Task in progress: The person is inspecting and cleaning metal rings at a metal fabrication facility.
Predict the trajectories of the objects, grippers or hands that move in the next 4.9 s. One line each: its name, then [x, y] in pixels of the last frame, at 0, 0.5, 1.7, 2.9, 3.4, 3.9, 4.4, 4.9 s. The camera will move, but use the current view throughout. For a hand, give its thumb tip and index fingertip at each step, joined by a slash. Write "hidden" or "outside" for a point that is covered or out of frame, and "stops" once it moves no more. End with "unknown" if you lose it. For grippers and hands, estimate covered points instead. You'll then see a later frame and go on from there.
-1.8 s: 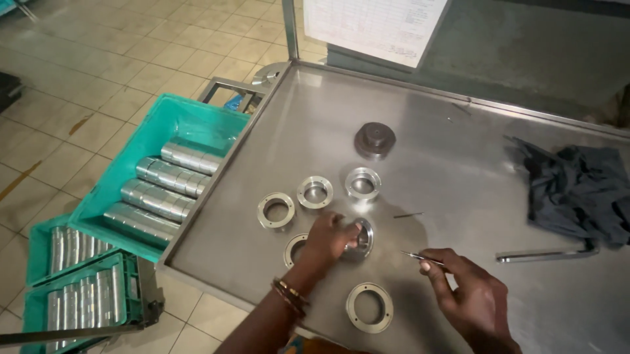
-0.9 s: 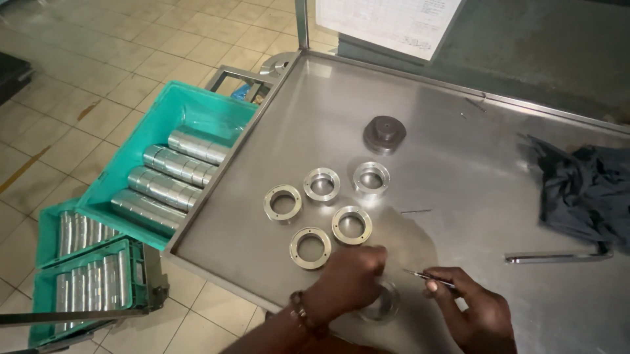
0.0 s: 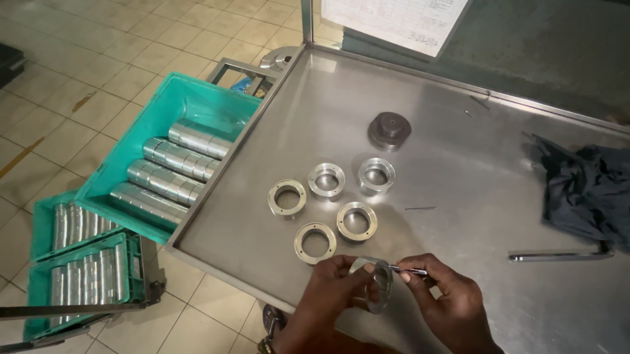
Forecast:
machined metal ring: [371, 284] [373, 283] [360, 265] [357, 270] [357, 271] [360, 268] [361, 268] [360, 275]
pen-like steel gauge tool: [409, 270] [403, 269] [393, 286] [401, 277] [400, 277] [395, 274] [396, 274] [398, 281]
left hand: [369, 265]/[371, 265] [376, 269]/[374, 267] [359, 252]/[359, 251] [345, 250]/[349, 256] [354, 254]/[353, 255] [362, 257]/[358, 253] [368, 261]/[359, 252] [355, 257]/[356, 258]
right hand: [405, 276]/[401, 266] [405, 265]/[413, 265] [386, 288]/[393, 279] [399, 282]/[399, 271] [397, 277]/[407, 273] [399, 270]/[406, 274] [397, 268]/[406, 272] [402, 285]/[403, 276]

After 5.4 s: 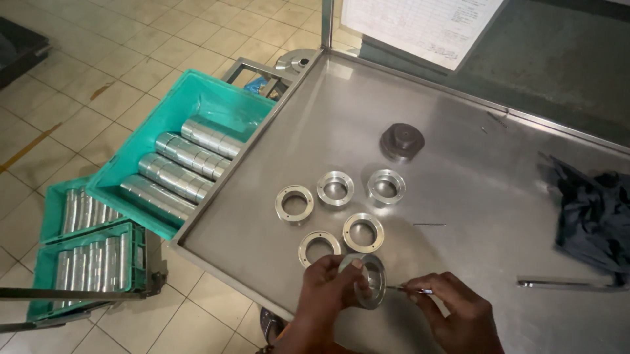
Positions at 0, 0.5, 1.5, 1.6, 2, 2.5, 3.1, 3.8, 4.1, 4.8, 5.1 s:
machined metal ring: [364, 280] [366, 280] [367, 288] [362, 291] [365, 293] [355, 274] stops
pen-like steel gauge tool: [411, 289] [407, 288] [416, 292] [432, 282] [440, 254] [434, 261] [425, 270] stops
thin dark metal pin: [428, 224] [428, 224] [428, 224] [428, 224] [428, 224] [433, 231] [366, 296] [348, 288] [347, 290] [358, 258] [356, 256]
left hand: [355, 263]/[356, 261] [367, 266]/[364, 260] [364, 268]/[358, 268] [365, 273]/[355, 270] [366, 288]/[363, 263] [344, 258]/[345, 248] [241, 235]/[238, 232] [246, 235]/[243, 232] stops
right hand: [415, 296]/[413, 284] [410, 294]/[409, 282] [426, 300]/[419, 283] [434, 290]/[431, 278] [447, 254]/[444, 250] [444, 237]/[446, 231] [388, 293]/[382, 294] [372, 291]/[371, 281] [370, 292]/[374, 282] [385, 250]/[384, 252] [378, 250]/[380, 251]

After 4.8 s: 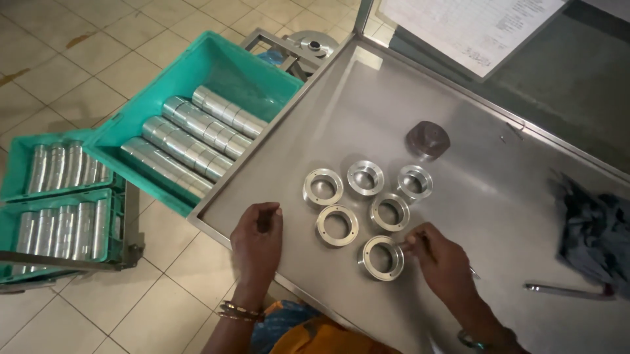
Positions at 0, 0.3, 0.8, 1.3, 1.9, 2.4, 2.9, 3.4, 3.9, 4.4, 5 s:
thin dark metal pin: [402, 245] [399, 243] hidden hidden [408, 224] [409, 196] hidden hidden hidden [382, 184] [382, 165]
right hand: [415, 240]/[413, 241] [407, 239]/[408, 239] [391, 242]/[392, 239] [376, 251]/[382, 249] [412, 221]/[419, 219] [417, 195]/[422, 190] [411, 194]/[416, 190] [387, 201]/[393, 194] [389, 202]/[394, 200] [382, 180]/[390, 179] [383, 159]/[390, 159]

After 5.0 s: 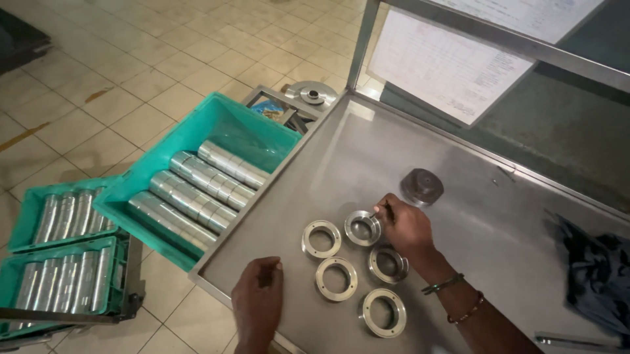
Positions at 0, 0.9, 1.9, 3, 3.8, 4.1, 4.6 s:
thin dark metal pin: [373, 215] hidden [429, 235] hidden [420, 215] [420, 214] [399, 235]
right hand: [374, 208]/[381, 207] [353, 215]/[361, 214] [436, 226]/[440, 228] [409, 224]/[416, 225] [427, 206]/[431, 205] [424, 208]/[431, 205] [388, 249]/[389, 245]

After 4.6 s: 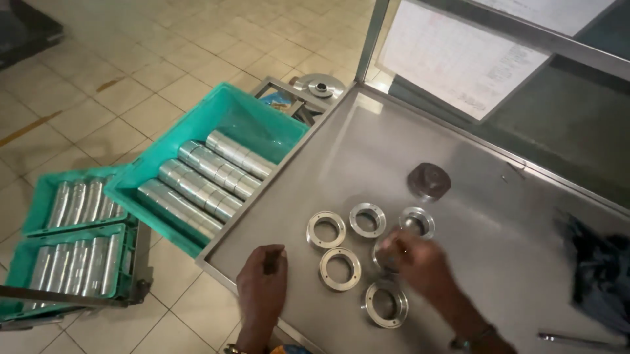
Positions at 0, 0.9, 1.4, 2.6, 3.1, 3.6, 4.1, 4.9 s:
thin dark metal pin: [402, 229] [356, 273] [349, 247] hidden hidden [349, 228] [347, 227] hidden
right hand: [392, 241]/[392, 237] [364, 270]/[367, 264] [351, 244]/[357, 238] [334, 269]/[342, 263] [335, 273]/[341, 268] [353, 221]/[359, 220] [352, 222]/[356, 218] [331, 236]/[335, 230]

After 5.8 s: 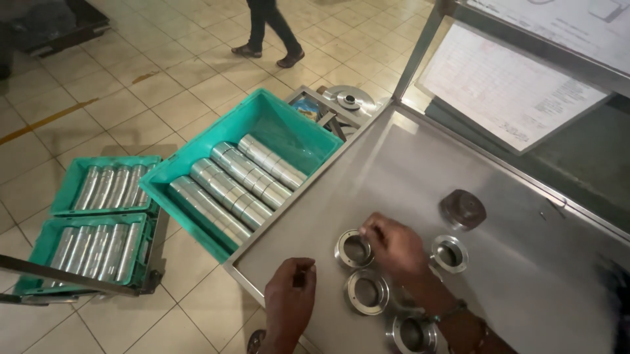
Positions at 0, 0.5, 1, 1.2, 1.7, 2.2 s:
machined metal ring: [413, 333] [413, 333] [413, 333] [413, 333] [413, 333] [455, 345]
machined metal ring: [367, 292] [367, 292] [367, 292] [367, 292] [392, 292] [407, 268]
thin dark metal pin: [358, 235] hidden hidden hidden [476, 311] [486, 322]
left hand: [312, 268]/[308, 262] [312, 267]/[309, 262] [316, 272]/[313, 266] [330, 280]/[328, 273] [377, 328]/[392, 301] [404, 299]/[400, 285]
right hand: [359, 234]/[362, 234] [356, 226]/[361, 225] [354, 216]/[361, 213] [390, 220]/[391, 219] [477, 310]/[489, 305] outside/[461, 353]

